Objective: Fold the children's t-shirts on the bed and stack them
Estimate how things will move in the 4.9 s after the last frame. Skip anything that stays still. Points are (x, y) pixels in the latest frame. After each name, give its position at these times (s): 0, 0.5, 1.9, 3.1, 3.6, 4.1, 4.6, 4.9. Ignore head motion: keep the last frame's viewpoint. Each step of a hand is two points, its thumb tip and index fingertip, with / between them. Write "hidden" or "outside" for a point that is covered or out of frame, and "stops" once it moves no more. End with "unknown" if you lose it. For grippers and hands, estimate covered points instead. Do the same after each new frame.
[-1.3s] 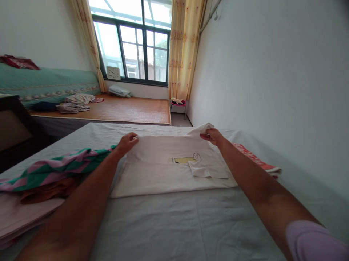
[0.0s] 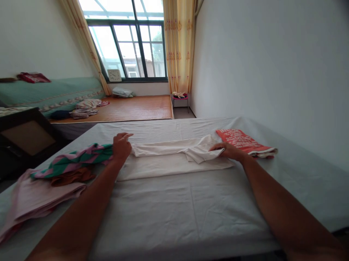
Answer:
white t-shirt with yellow print: (176, 157) (175, 159) (168, 158) (180, 157) (196, 157) (196, 158) (188, 159) (182, 159)
left hand: (132, 142)/(138, 136) (199, 161)/(200, 157) (191, 156)/(191, 149) (142, 149)/(139, 145) (178, 147)/(175, 146) (171, 153)/(165, 154) unknown
right hand: (217, 156)/(212, 153) (213, 148)/(211, 149) (200, 152)/(198, 146) (224, 141)/(220, 138) (220, 144)/(215, 141) (223, 142)/(218, 139) (220, 144)/(215, 141) (220, 145)/(215, 143)

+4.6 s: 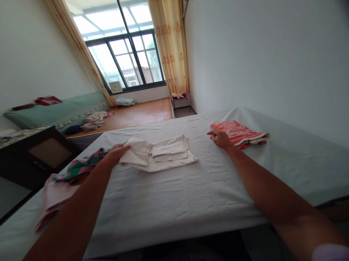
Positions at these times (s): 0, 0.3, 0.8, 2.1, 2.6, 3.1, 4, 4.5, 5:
white t-shirt with yellow print: (178, 152) (173, 152) (176, 151) (172, 153) (182, 129) (230, 126) (233, 132) stops
green and pink striped t-shirt: (85, 164) (85, 164) (85, 164) (85, 164) (85, 164) (85, 164) (90, 162) (140, 125) (166, 154)
right hand: (211, 136)/(207, 134) (211, 136)/(207, 135) (210, 138)/(206, 138) (177, 146)/(183, 148) (191, 125)/(189, 119) (229, 120)/(232, 116) (187, 152)/(181, 148) (195, 141)/(192, 140) (186, 144)/(188, 140)

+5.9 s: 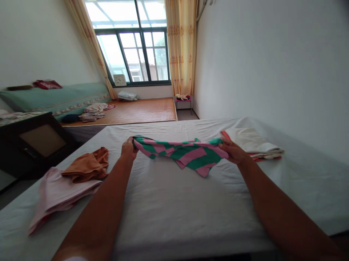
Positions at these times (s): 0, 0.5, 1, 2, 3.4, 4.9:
green and pink striped t-shirt: (181, 153) (165, 168) (165, 168) (173, 168) (176, 151) (176, 154)
left hand: (133, 138)/(133, 138) (133, 143)/(131, 143) (142, 147)/(139, 150) (133, 151)/(130, 149) (142, 123)/(142, 125) (140, 174)/(147, 161)
right hand: (219, 147)/(216, 145) (198, 151)/(196, 151) (187, 156)/(185, 154) (212, 159)/(212, 161) (199, 117)/(201, 115) (213, 164)/(211, 160)

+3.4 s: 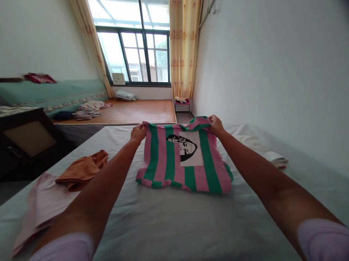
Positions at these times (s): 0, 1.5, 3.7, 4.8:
left hand: (146, 126)/(146, 128) (145, 182)/(152, 167) (152, 155)/(149, 148) (146, 171)/(144, 173)
right hand: (206, 122)/(208, 120) (222, 172)/(218, 167) (211, 157)/(214, 152) (233, 172)/(233, 173)

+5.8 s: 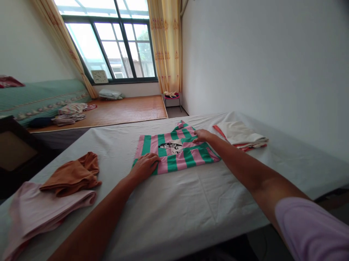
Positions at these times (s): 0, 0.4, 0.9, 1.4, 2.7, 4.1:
left hand: (158, 162)/(162, 162) (157, 163)/(161, 161) (158, 162)/(162, 161) (176, 149)/(181, 147) (155, 140)/(156, 137) (144, 138)/(146, 136)

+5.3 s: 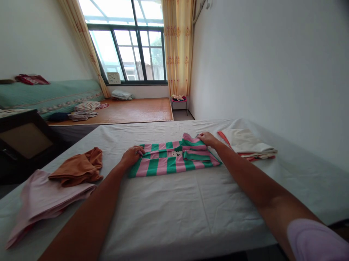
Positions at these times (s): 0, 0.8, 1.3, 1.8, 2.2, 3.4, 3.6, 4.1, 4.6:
left hand: (139, 155)/(144, 154) (138, 153)/(144, 150) (182, 144)/(183, 141) (182, 147)/(187, 144) (183, 151)/(185, 147) (157, 153)/(162, 151) (158, 149)/(162, 148) (144, 143)/(147, 141) (142, 161)/(145, 160)
right hand: (196, 137)/(196, 139) (201, 142)/(204, 140) (202, 142)/(198, 140) (202, 141)/(203, 142) (204, 148)/(204, 146) (201, 154)/(191, 150) (202, 149)/(192, 145) (195, 148)/(190, 148) (191, 156)/(186, 150)

